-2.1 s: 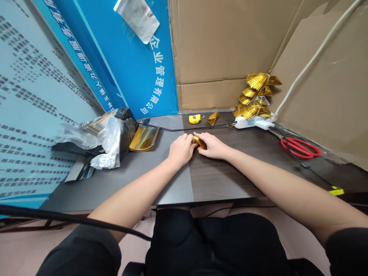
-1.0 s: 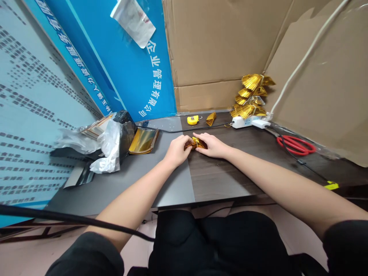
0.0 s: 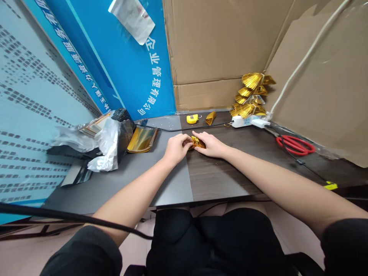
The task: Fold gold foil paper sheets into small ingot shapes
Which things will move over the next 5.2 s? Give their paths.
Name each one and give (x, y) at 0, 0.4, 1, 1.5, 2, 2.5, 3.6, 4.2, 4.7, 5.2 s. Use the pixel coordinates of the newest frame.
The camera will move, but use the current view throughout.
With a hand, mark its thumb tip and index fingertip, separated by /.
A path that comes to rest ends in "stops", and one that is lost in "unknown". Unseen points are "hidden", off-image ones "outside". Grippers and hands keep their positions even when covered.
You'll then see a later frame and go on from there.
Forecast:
pleated gold foil ingot: (197, 143) (197, 142) (197, 138) (195, 135) (194, 137) (195, 138) (196, 137) (195, 141) (193, 140) (192, 140)
right hand: (195, 148)/(190, 132) (194, 147)/(188, 133) (195, 143)/(190, 130) (195, 136)/(193, 121) (194, 136)/(190, 123) (193, 139)/(186, 125) (194, 136)/(189, 125) (193, 146)/(190, 142) (194, 147)/(189, 143) (193, 147)/(189, 136)

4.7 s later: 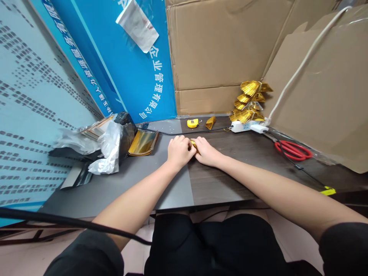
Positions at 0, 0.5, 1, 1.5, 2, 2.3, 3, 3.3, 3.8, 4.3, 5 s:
pleated gold foil ingot: (193, 144) (193, 144) (192, 144) (192, 144) (195, 140) (195, 140) (195, 143) (195, 143) (202, 134) (208, 139) (207, 140)
right hand: (194, 151)/(189, 147) (193, 150)/(189, 140) (193, 150)/(190, 139) (193, 150)/(189, 139) (193, 144)/(191, 138) (194, 140)/(191, 140) (192, 142)/(190, 144) (193, 142)/(191, 144) (204, 139)/(201, 127) (206, 145)/(204, 129) (203, 142)/(201, 139)

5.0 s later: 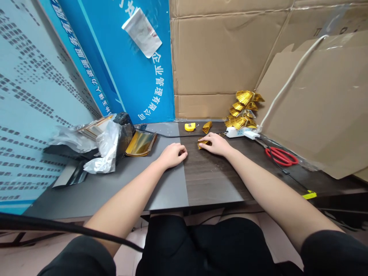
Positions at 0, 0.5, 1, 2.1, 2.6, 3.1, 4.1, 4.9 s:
pleated gold foil ingot: (203, 143) (203, 144) (204, 143) (197, 147) (195, 148) (195, 149) stops
left hand: (185, 154)/(186, 156) (186, 154)/(186, 156) (187, 154)/(187, 157) (191, 155)/(190, 151) (191, 156)/(191, 143) (190, 155)/(192, 147) stops
right hand: (199, 145)/(198, 142) (199, 145)/(198, 139) (201, 150)/(198, 138) (194, 150)/(189, 140) (195, 156)/(188, 136) (197, 153)/(194, 149) (198, 154)/(196, 149) (197, 151)/(194, 148)

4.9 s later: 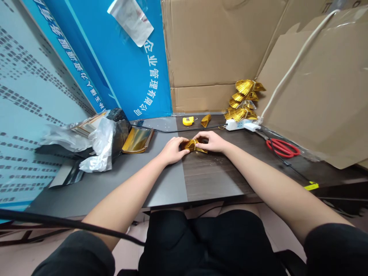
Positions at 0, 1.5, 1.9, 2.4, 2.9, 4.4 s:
left hand: (188, 151)/(189, 143) (188, 150)/(187, 135) (192, 147)/(186, 135) (198, 151)/(189, 135) (190, 149)/(188, 143) (188, 148)/(186, 147)
right hand: (195, 145)/(193, 143) (188, 156)/(187, 135) (187, 158)/(189, 132) (189, 155)/(187, 135) (193, 151)/(194, 148) (190, 149)/(186, 141)

